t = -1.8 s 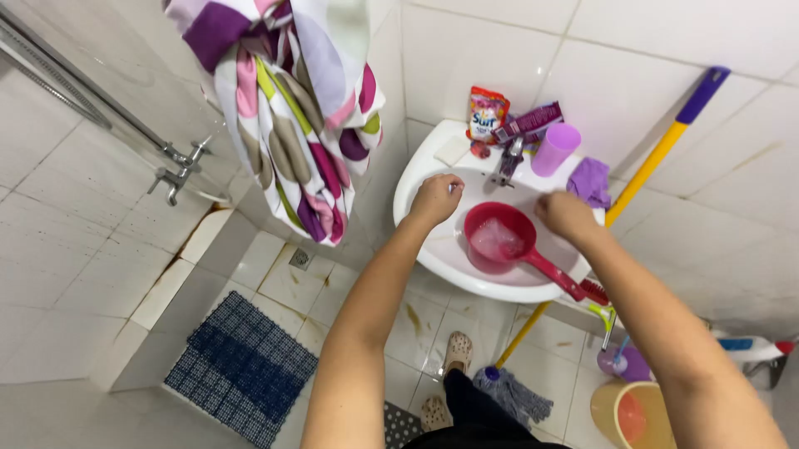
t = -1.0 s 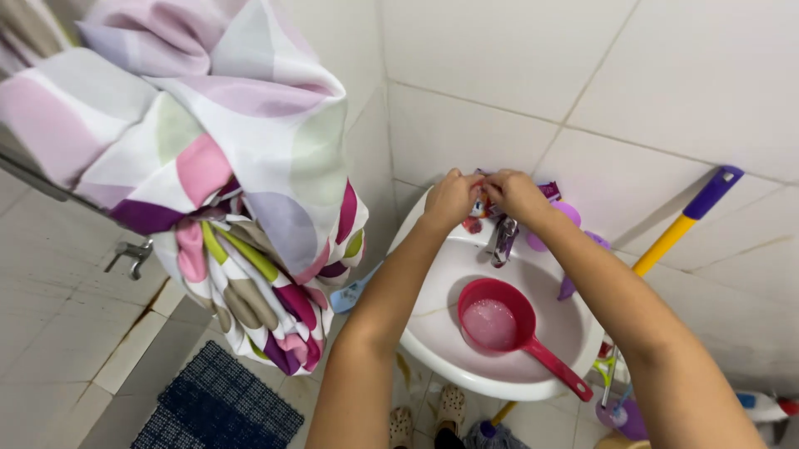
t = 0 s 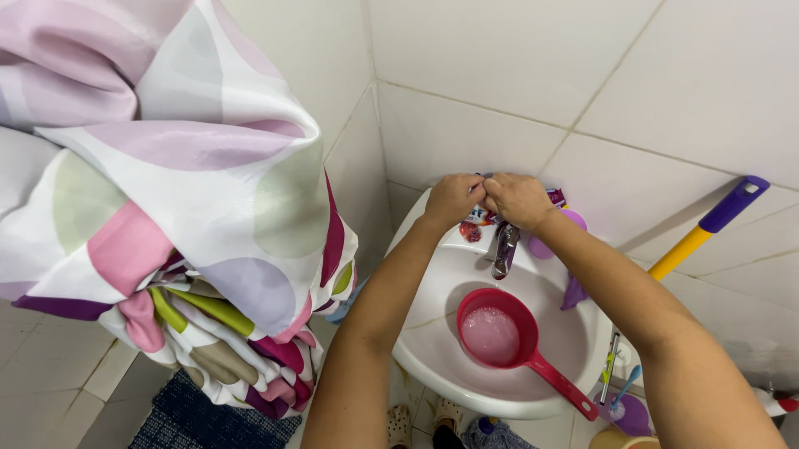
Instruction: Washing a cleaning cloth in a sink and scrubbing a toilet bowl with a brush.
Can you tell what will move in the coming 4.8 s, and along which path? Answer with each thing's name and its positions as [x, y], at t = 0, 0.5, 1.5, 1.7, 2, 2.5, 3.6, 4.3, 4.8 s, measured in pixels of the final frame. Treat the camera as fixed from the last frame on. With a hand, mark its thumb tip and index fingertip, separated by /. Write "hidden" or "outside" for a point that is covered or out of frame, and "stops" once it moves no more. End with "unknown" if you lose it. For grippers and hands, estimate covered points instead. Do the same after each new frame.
purple plastic sachet: [556, 197] [556, 197] [508, 190] [499, 229] [490, 278] [471, 294] [486, 348] [501, 319] [503, 324]
orange Surf detergent pouch: [479, 210] [471, 197] [465, 178] stops
light blue long-handled brush: [347, 303] hidden hidden hidden hidden hidden hidden [368, 396] [340, 415]
left hand: [481, 187]/[479, 191] [452, 189]/[453, 183] [472, 199]/[469, 175] [473, 223]/[468, 207] [459, 265]/[451, 262] [447, 287]/[440, 289] [481, 328]/[483, 320] [488, 312]/[482, 308] [490, 319]/[486, 315]
right hand: [482, 199]/[490, 191] [495, 187]/[492, 177] [548, 188]/[544, 184] [534, 224]/[531, 214] [512, 284]/[515, 279] [493, 302]/[484, 301] [488, 327]/[487, 324] [500, 314]/[499, 318] [501, 318]/[510, 319]

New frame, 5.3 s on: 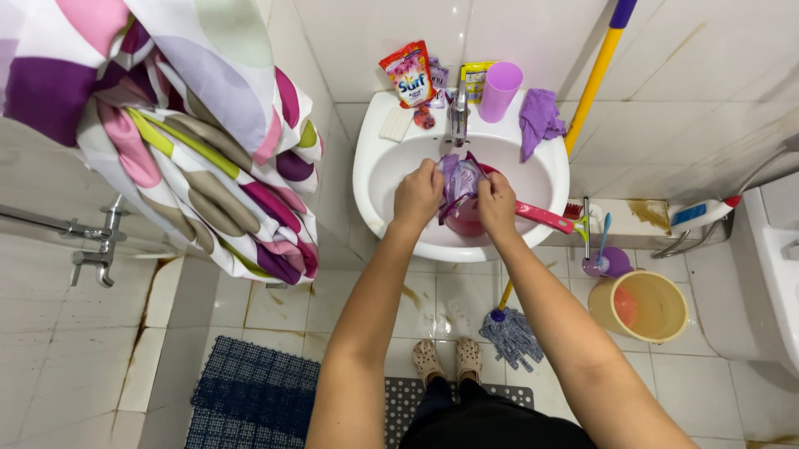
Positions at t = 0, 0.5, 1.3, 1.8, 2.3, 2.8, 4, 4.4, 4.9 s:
purple plastic sachet: [459, 183] [473, 178] [484, 192] [615, 252] [746, 281] [731, 258] [485, 170] [457, 170] [440, 159]
light blue long-handled brush: hidden hidden [448, 281] [572, 305] [733, 298] [689, 262] [586, 229] stops
chrome faucet lever: [459, 101] [459, 101] [459, 101] [459, 101] [459, 101] [459, 101] [459, 101] [459, 101] [445, 81]
left hand: [439, 167]/[435, 170] [456, 179]/[443, 186] [469, 188]/[471, 199] [621, 228]/[617, 247] [779, 311]/[769, 295] [729, 260]/[725, 252] [446, 172]/[442, 179] [430, 158]/[426, 166] [435, 154]/[432, 155]
right hand: [486, 173]/[483, 181] [490, 176]/[494, 179] [487, 193]/[487, 196] [604, 257]/[600, 258] [721, 290]/[717, 280] [722, 262]/[714, 258] [532, 167]/[526, 169] [478, 162]/[491, 138] [440, 90]/[451, 78]

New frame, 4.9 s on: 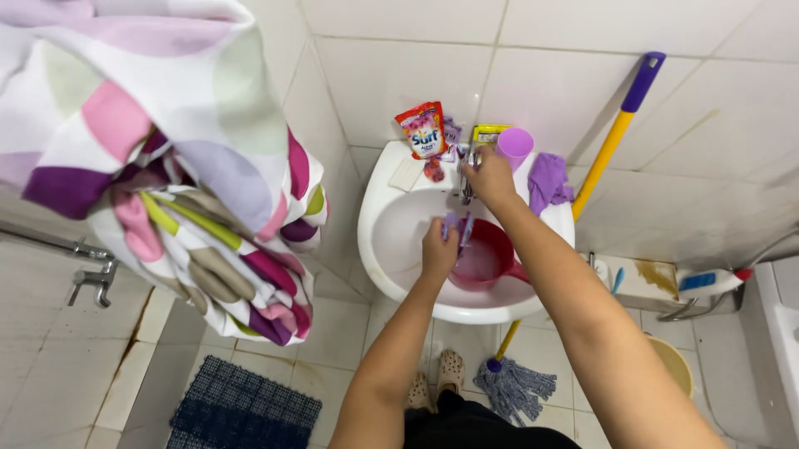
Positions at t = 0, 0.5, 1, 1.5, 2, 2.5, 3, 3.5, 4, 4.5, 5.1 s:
purple plastic sachet: [458, 227] [466, 233] [465, 224] [465, 224] [475, 250] [450, 247] [457, 237] [453, 229] [450, 239] [460, 226] [464, 236]
red water dipper: [481, 254] [481, 254] [481, 254] [481, 254] [474, 267] [447, 238] [449, 245] stops
left hand: [453, 222]/[450, 221] [458, 222]/[451, 219] [459, 210]/[455, 208] [455, 198]/[454, 198] [449, 250]/[446, 244] [423, 236]/[417, 233] [466, 242]/[448, 213] [445, 234]/[451, 231] [437, 221]/[439, 223] [459, 227]/[453, 218] [455, 222]/[454, 224]
right hand: [465, 161]/[477, 151] [478, 185]/[474, 174] [463, 256]/[462, 252] [464, 253]/[463, 248] [451, 261]/[454, 259] [443, 222]/[449, 225] [464, 227]/[456, 223] [473, 225]/[473, 208] [470, 236]/[465, 227] [466, 230]/[469, 219] [471, 235]/[470, 228]

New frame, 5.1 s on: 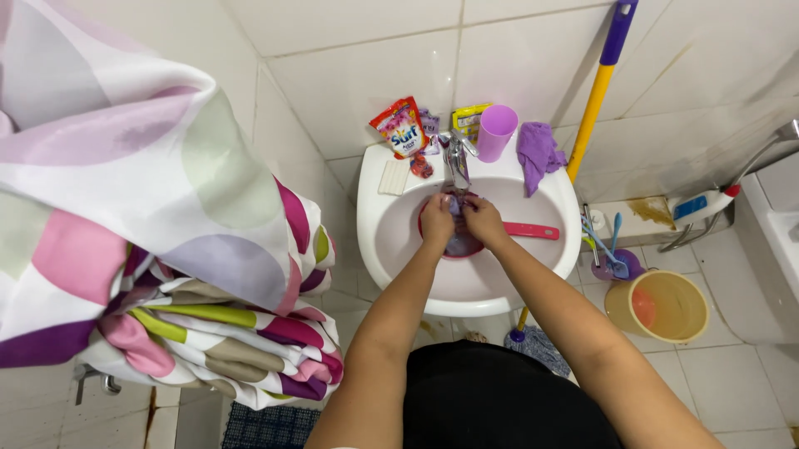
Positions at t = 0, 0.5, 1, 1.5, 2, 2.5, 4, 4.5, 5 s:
left hand: [446, 197]/[446, 198] [447, 193]/[449, 197] [453, 213]/[452, 213] [452, 212]/[448, 197] [445, 203]/[445, 204] [442, 190]/[445, 192] [454, 179]/[459, 181] [443, 199]/[445, 189] [444, 178]/[447, 176]
right hand: [465, 206]/[462, 198] [476, 204]/[471, 203] [472, 193]/[468, 197] [475, 195]/[468, 204] [473, 189]/[459, 194] [451, 201]/[455, 197] [464, 177]/[450, 187] [442, 180]/[441, 173] [456, 178]/[443, 181]

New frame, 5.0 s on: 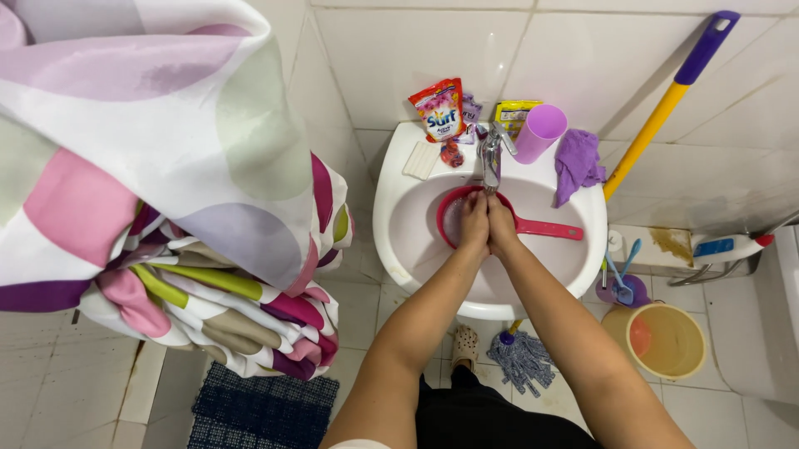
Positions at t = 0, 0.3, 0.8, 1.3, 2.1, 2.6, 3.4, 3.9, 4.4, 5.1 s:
purple plastic sachet: hidden hidden hidden [440, 191] hidden hidden [427, 214] [427, 214] [435, 218] [620, 391]
chrome faucet lever: [501, 136] [501, 136] [494, 150] [467, 153] stops
left hand: [480, 194]/[482, 192] [487, 195]/[491, 192] [479, 193]/[483, 198] [453, 185]/[465, 193] [471, 193]/[473, 190] [443, 202]/[440, 201] [439, 214]/[440, 209] [440, 214]/[440, 206] [450, 214]/[448, 207] [557, 256]/[549, 278]
right hand: [491, 195]/[477, 196] [508, 196]/[499, 193] [502, 156]/[503, 148] [483, 197]/[471, 194] [490, 184]/[494, 164] [473, 206]/[466, 206] [452, 235]/[447, 231] [452, 240]/[451, 235] [458, 225]/[455, 222] [589, 322]/[582, 312]

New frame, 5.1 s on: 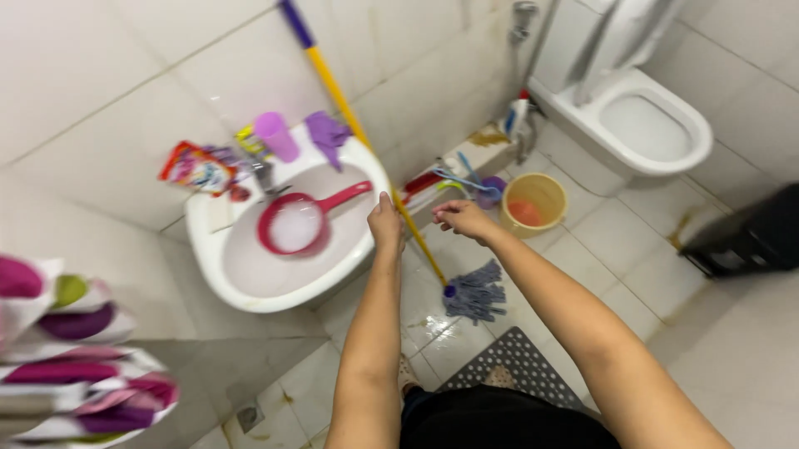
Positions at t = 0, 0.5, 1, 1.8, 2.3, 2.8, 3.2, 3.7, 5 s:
purple plastic sachet: [491, 239] [645, 246] [779, 250] outside outside [797, 226] [778, 233] [778, 230] hidden
black trash bin lid: [777, 228] [777, 228] [777, 228] [777, 228] [777, 228] [777, 228] [777, 228] [763, 208] outside
left hand: [385, 189]/[394, 208] [652, 215]/[655, 221] [797, 212]/[796, 224] outside outside outside [758, 204]/[759, 209] [761, 202]/[751, 209] outside
right hand: [439, 213]/[434, 211] [661, 230]/[641, 233] outside/[786, 231] outside outside outside [793, 224]/[786, 223] [793, 224]/[784, 221] outside

